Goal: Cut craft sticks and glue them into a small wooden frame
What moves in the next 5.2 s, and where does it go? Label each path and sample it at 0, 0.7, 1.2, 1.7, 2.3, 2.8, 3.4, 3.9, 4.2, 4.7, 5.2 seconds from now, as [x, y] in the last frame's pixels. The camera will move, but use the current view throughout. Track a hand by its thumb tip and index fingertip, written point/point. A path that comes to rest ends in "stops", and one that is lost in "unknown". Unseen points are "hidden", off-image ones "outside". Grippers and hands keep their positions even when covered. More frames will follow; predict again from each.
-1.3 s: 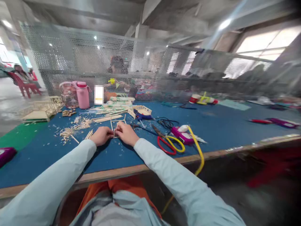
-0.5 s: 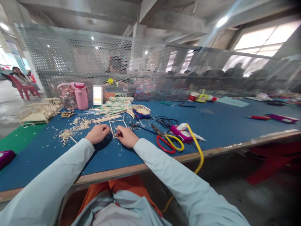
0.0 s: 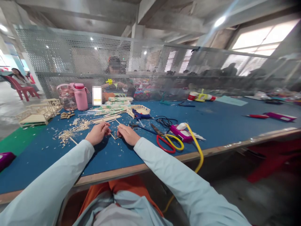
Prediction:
short wooden stick: [117, 132] [115, 127] [114, 127] [115, 125] [115, 128] [115, 129] [113, 127] stops
left hand: [109, 126]/[110, 127] [117, 125]/[116, 128] [116, 126]/[114, 128] [118, 128]/[119, 131] [118, 129]/[116, 136] [116, 126]/[118, 128] [116, 126]/[115, 128] [114, 123]/[114, 124] [114, 123]/[113, 117] [114, 123]/[113, 119] [115, 123]/[114, 116]
right hand: [119, 128]/[119, 135] [114, 126]/[116, 114] [112, 135]/[113, 119] [113, 133]/[113, 123] [113, 136]/[111, 123] [113, 135]/[112, 123] [114, 133]/[115, 123] [115, 134]/[118, 127] [130, 132]/[132, 136] [158, 135]/[161, 135] [166, 139]/[168, 132]

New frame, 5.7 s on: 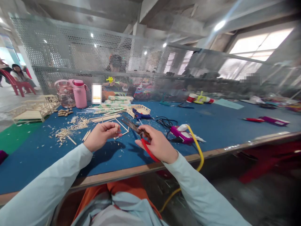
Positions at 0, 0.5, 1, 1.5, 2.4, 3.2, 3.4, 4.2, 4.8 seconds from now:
red and yellow scissors: [143, 137] [130, 124] [128, 129] [133, 135] [133, 134] [133, 133] [132, 133] [133, 126] [130, 127]
left hand: [121, 129]/[120, 130] [124, 131]/[126, 132] [125, 136]/[126, 138] [119, 131]/[122, 130] [113, 131]/[121, 132] [114, 132]/[122, 134] [114, 132]/[121, 134] [120, 126]/[121, 127] [119, 123]/[120, 122]
right hand: [138, 141]/[137, 130] [120, 129]/[125, 117] [120, 132]/[121, 120] [126, 146]/[128, 129] [131, 137]/[126, 130] [133, 136]/[127, 129] [131, 136]/[126, 128] [123, 126]/[126, 121] [118, 125]/[124, 121]

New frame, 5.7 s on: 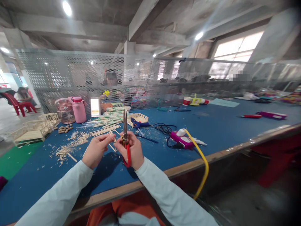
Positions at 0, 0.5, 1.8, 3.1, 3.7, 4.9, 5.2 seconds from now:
left hand: [115, 135]/[116, 139] [117, 136]/[118, 139] [118, 139]/[118, 142] [118, 145]/[121, 143] [112, 145]/[120, 142] [117, 143]/[121, 143] [120, 140]/[120, 141]
right hand: [113, 144]/[121, 135] [116, 143]/[121, 134] [114, 146]/[119, 136] [124, 158]/[123, 139] [131, 147]/[124, 141] [131, 145]/[122, 142] [132, 142]/[123, 138]

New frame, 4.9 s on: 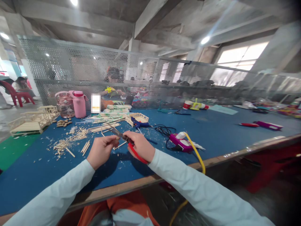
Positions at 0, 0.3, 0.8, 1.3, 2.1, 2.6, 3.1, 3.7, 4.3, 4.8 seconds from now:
red and yellow scissors: [130, 144] [131, 142] [129, 142] [128, 143] [125, 140] [126, 140] [126, 141] [129, 133] [126, 141] [126, 142]
short wooden stick: [117, 138] [117, 138] [117, 138] [116, 139] [112, 133] [113, 132] [120, 144] [116, 137] stops
left hand: [117, 141]/[121, 142] [121, 138]/[121, 139] [118, 140]/[119, 138] [117, 140]/[120, 139] [115, 132]/[112, 134] [116, 133]/[114, 136] [120, 144]/[121, 148] [120, 137]/[120, 139] [118, 136]/[119, 136] [120, 139]/[120, 138]
right hand: [131, 144]/[122, 140] [133, 142]/[124, 137] [129, 144]/[123, 137] [129, 144]/[122, 138] [114, 138]/[121, 131] [114, 136]/[123, 130] [122, 147]/[120, 136] [120, 138]/[121, 128] [123, 147]/[123, 138] [125, 149]/[124, 141]

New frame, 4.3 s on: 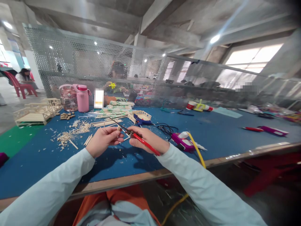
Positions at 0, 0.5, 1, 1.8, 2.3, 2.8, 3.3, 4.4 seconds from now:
red and yellow scissors: [134, 135] [134, 136] [134, 136] [134, 137] [159, 145] [172, 146] stops
short wooden stick: [119, 130] [121, 131] [121, 131] [121, 131] [108, 124] [113, 131] [117, 131] [116, 138]
left hand: [122, 132]/[123, 131] [124, 134]/[124, 133] [123, 134]/[124, 134] [124, 132]/[124, 136] [112, 122]/[111, 124] [112, 134]/[113, 131] [116, 132]/[114, 127] [116, 140]/[115, 140]
right hand: [127, 142]/[126, 134] [129, 144]/[127, 136] [132, 146]/[126, 136] [128, 143]/[129, 141] [163, 148]/[160, 145] [137, 136]/[134, 131] [118, 130]/[117, 133] [116, 142]/[114, 141]

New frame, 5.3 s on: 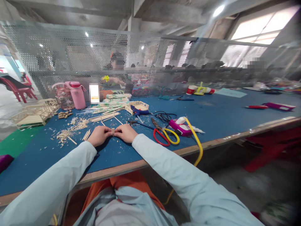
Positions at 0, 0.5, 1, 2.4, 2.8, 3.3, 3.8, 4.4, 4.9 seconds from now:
red and yellow scissors: [162, 132] [162, 132] [162, 132] [162, 132] [160, 131] [147, 131] [113, 130] stops
short wooden stick: [113, 131] [113, 132] [113, 131] [113, 128] [110, 122] [112, 123] [115, 124] stops
left hand: [114, 132]/[113, 136] [114, 132]/[114, 137] [114, 132]/[113, 137] [115, 124]/[111, 126] [112, 119]/[105, 125] [114, 122]/[105, 128] [116, 124]/[100, 129] stops
right hand: [113, 134]/[113, 136] [113, 135]/[114, 136] [113, 135]/[114, 136] [113, 132]/[114, 134] [163, 134]/[162, 129] [148, 140]/[146, 126] [122, 140]/[116, 133] [119, 139]/[114, 130] [120, 140]/[115, 131]

